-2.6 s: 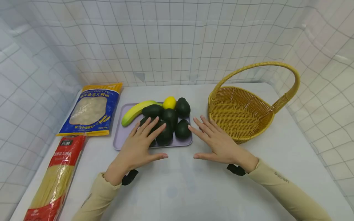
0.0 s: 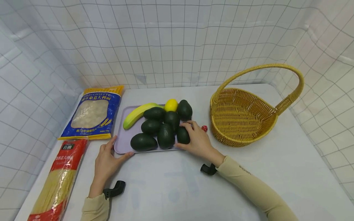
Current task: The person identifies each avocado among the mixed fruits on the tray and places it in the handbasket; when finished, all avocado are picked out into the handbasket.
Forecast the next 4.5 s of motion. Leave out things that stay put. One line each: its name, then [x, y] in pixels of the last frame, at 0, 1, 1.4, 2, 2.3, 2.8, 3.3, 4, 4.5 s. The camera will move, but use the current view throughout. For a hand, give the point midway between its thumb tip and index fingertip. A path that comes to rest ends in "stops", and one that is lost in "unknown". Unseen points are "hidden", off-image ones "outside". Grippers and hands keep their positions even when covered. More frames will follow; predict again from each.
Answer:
dark green avocado: [184, 134] [186, 138] [188, 136] [192, 133] [196, 131] [212, 125] [233, 118] [247, 99] [239, 93]
right hand: [172, 135] [174, 138] [176, 137] [181, 134] [186, 132] [206, 126] [228, 116] [245, 97] [234, 89]

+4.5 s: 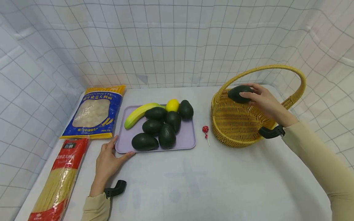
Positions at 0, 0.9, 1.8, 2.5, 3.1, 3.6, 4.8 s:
dark green avocado: [241, 94] [230, 101] stops
right hand: [235, 90] [224, 97] [226, 103] [224, 102] [231, 101] [234, 106] [200, 122]

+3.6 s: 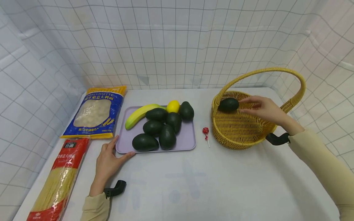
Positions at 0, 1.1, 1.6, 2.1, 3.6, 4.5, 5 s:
right hand: [235, 107] [201, 123] [175, 127] [163, 133] [154, 135] [158, 135] [160, 135]

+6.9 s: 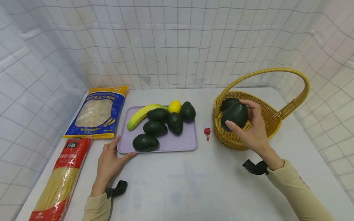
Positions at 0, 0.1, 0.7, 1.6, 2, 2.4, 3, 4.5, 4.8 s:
dark green avocado: [235, 117] [239, 115] [252, 101] [250, 107] [248, 107] [247, 107] [246, 107] [248, 110] [249, 110]
right hand: [229, 113] [233, 111] [245, 96] [239, 104] [237, 104] [237, 105] [237, 105] [241, 107] [244, 107]

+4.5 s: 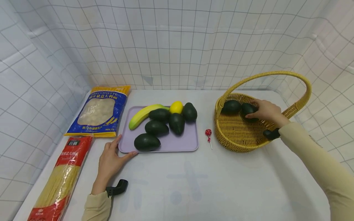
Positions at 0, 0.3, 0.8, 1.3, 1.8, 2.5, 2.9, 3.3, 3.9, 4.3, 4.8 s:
right hand: [242, 109] [245, 109] [250, 110] [248, 117] [224, 128] [172, 140] [151, 142] [140, 145] [134, 144] [134, 144] [136, 143]

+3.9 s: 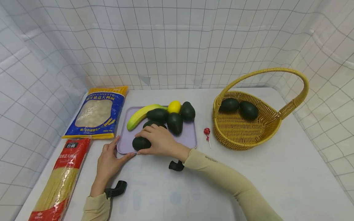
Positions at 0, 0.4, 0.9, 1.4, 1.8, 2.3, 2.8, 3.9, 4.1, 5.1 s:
dark green avocado: [144, 144] [143, 144] [144, 144] [145, 144] [148, 144] [154, 143] [155, 142] [169, 136] [175, 134] [224, 127]
right hand: [132, 145] [132, 145] [135, 144] [135, 144] [138, 145] [144, 144] [146, 144] [161, 132] [168, 129] [218, 119]

